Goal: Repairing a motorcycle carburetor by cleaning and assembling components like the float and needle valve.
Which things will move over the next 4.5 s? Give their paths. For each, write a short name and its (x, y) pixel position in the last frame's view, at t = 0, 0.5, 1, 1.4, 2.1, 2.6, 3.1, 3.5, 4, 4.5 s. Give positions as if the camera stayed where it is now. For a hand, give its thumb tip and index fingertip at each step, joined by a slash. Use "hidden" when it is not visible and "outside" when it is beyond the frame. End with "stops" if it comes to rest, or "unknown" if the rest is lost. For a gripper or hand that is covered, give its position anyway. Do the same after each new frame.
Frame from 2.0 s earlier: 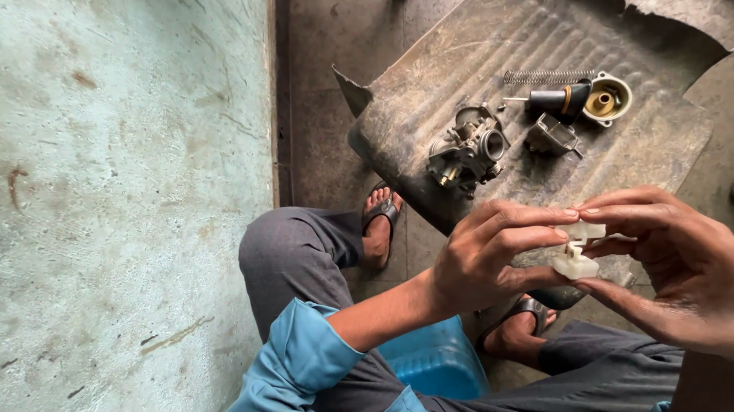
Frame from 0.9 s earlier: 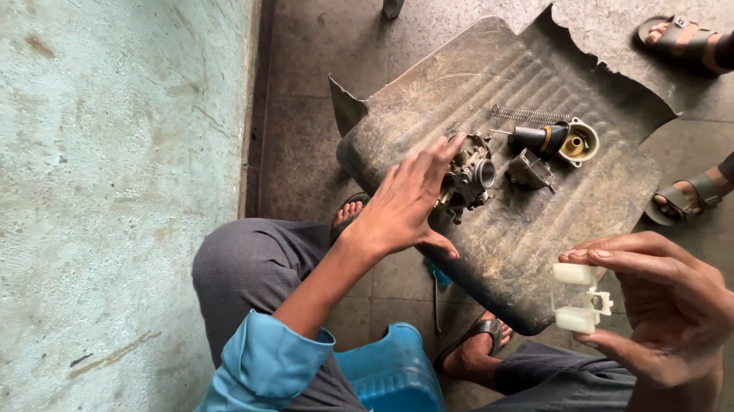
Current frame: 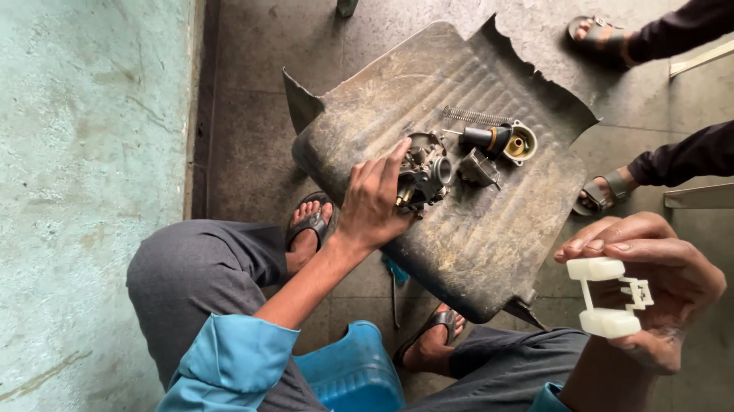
white plastic carburetor float: (608, 296) (585, 277) (621, 289) (658, 279) (651, 284) (632, 287) (646, 294) outside (718, 288) (704, 223)
metal carburetor body: (423, 174) (434, 182) (508, 223) (612, 277) (635, 310) (635, 315) (665, 329) (664, 316) (672, 271) (687, 202)
left hand: (422, 203)/(403, 136) (434, 209)/(417, 144) (489, 249)/(482, 181) (548, 292)/(569, 211) (566, 315)/(587, 234) (569, 326)/(582, 235) (569, 332)/(593, 240) (561, 323)/(590, 233) (553, 297)/(573, 207) (570, 242)/(558, 159)
right hand: (622, 328)/(610, 248) (596, 313)/(595, 232) (626, 323)/(633, 241) (649, 319)/(673, 232) (630, 320)/(682, 239) (610, 317)/(667, 246) (623, 321)/(687, 248) outside (682, 318)/(724, 239) (679, 237)/(712, 193)

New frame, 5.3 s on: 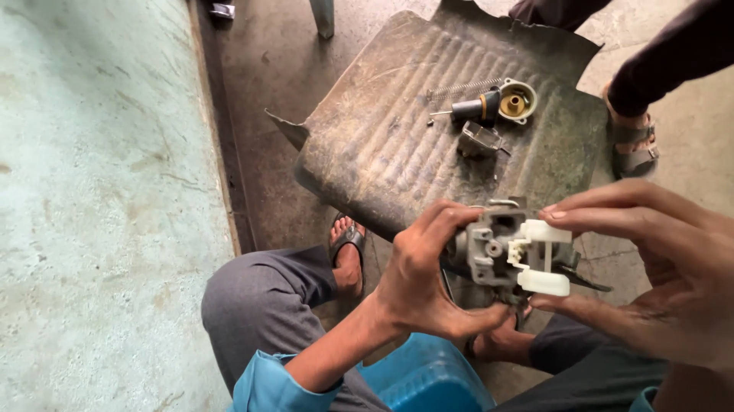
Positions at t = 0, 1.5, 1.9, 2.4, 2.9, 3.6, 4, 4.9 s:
white plastic carburetor float: (541, 257) outside stops
metal carburetor body: (500, 250) (493, 260) (487, 253) (483, 239) (484, 237) (452, 189) (445, 177) (404, 168)
left hand: (503, 303)/(482, 221) (498, 304)/(472, 235) (496, 297)/(467, 226) (509, 280)/(464, 215) (505, 274)/(459, 213) (480, 238)/(425, 183) (473, 217)/(418, 169) (434, 193)/(393, 164)
right hand: (546, 301)/(550, 221) (657, 211)/(678, 150) (600, 166)/(605, 145) (577, 227)/(539, 199) (586, 221)/(556, 197) (525, 173)/(522, 159) (530, 176)/(524, 163) (548, 175)/(536, 162)

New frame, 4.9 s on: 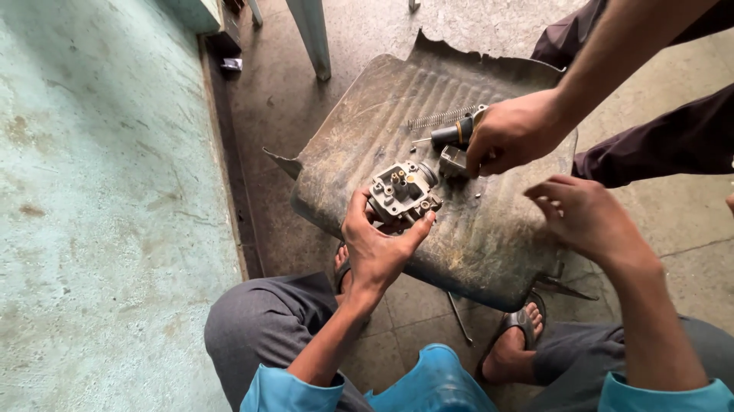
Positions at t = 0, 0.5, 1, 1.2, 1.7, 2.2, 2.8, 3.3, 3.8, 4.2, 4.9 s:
metal carburetor body: (403, 192) (416, 195) (428, 201) (442, 204) (477, 215) (489, 216) (499, 214) (498, 211) (497, 212) (494, 213) (487, 211)
left hand: (430, 216)/(392, 188) (442, 217)/(407, 191) (450, 224)/(414, 192) (466, 234)/(426, 197) (507, 253)/(464, 209) (517, 252)/(478, 207) (536, 265)/(482, 198) (535, 250)/(475, 201) (535, 253)/(480, 201) (534, 254)/(480, 202) (528, 251)/(472, 199)
right hand: (533, 206)/(523, 194) (552, 212)/(547, 206) (543, 218)/(540, 209) (526, 221)/(525, 197) (494, 254)/(500, 179) (503, 250)/(512, 182) (511, 250)/(523, 180) (512, 243)/(522, 178) (511, 249)/(520, 177) (510, 251)/(518, 178) (505, 249)/(513, 174)

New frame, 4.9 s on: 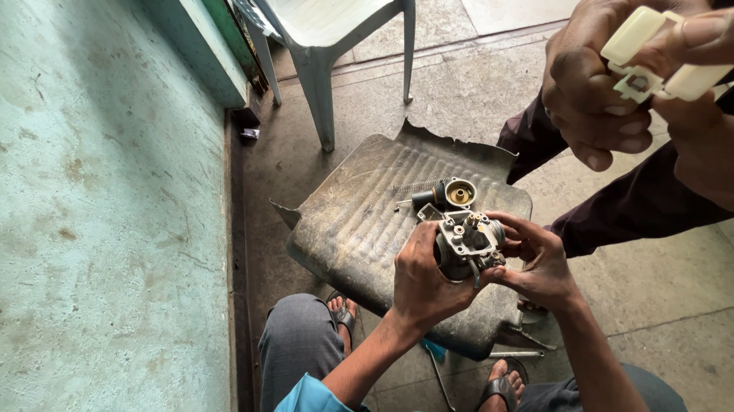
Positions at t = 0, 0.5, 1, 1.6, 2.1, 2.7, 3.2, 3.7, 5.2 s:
metal carburetor body: (467, 241) (474, 239) (474, 238) (473, 239) (469, 244) (465, 257) (467, 257) (461, 250) (459, 213)
left hand: (503, 273)/(454, 231) (506, 272)/(459, 228) (506, 272)/(460, 227) (506, 273)/(460, 229) (500, 276)/(456, 234) (498, 286)/(463, 245) (493, 296)/(463, 242) (485, 291)/(460, 241) (466, 251)/(451, 208)
right hand: (484, 276)/(487, 212) (489, 275)/(492, 209) (490, 274)/(492, 208) (487, 275)/(489, 208) (481, 280)/(485, 214) (481, 299)/(485, 224) (489, 272)/(489, 230) (496, 262)/(499, 234) (487, 233)/(485, 204)

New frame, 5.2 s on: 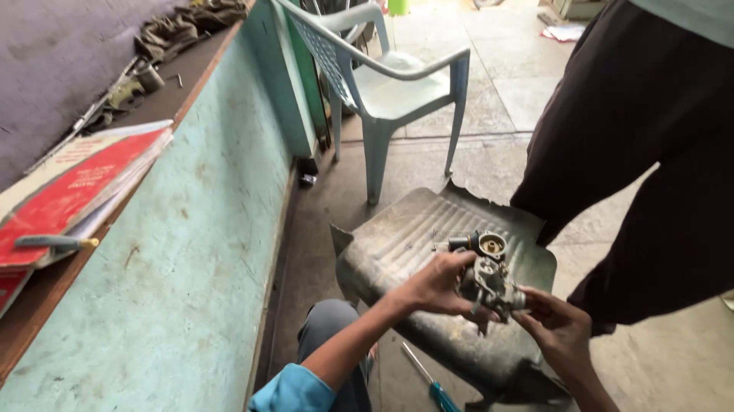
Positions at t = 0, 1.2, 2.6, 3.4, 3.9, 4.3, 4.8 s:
metal carburetor body: (491, 287) (473, 304) (470, 312) (468, 310) (468, 306) (469, 309) (464, 312)
left hand: (489, 320)/(484, 280) (478, 340)/(460, 280) (461, 327)/(456, 288) (469, 334)/(453, 286) (474, 337)/(454, 290) (474, 341)/(451, 293) (471, 346)/(454, 290)
right hand: (515, 316)/(519, 288) (497, 324)/(498, 297) (494, 328)/(495, 303) (493, 327)/(493, 302) (491, 325)/(491, 299) (495, 331)/(492, 303) (471, 302)/(470, 296)

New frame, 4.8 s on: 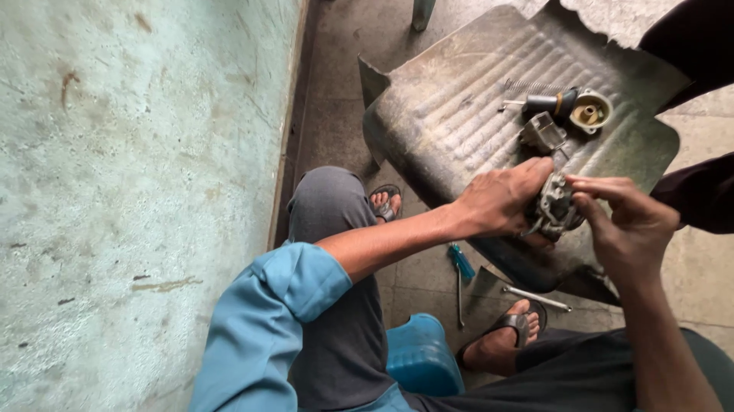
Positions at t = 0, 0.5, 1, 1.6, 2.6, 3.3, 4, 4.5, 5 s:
metal carburetor body: (555, 205) (546, 195) (553, 195) (562, 229) (562, 192) (557, 193) (550, 195) (552, 193) (548, 189)
steel ring spanner: (460, 298) (460, 298) (460, 298) hidden (557, 315) (600, 197) (585, 194) (578, 188) (573, 183)
left hand: (549, 245)/(549, 174) (554, 234)/(542, 156) (551, 234)/(540, 148) (542, 210)/(550, 195) (557, 215)/(545, 147) (549, 212)/(546, 157) (531, 193)/(538, 157) (539, 202)/(540, 153) (522, 199)/(533, 151)
right hand: (573, 196)/(576, 188) (553, 176)/(565, 180) (535, 287)/(545, 269) (445, 287)/(460, 278) (542, 339)/(541, 314) (613, 225)/(613, 199) (606, 218)/(595, 193) (597, 221)/(591, 196) (593, 217)/(588, 187)

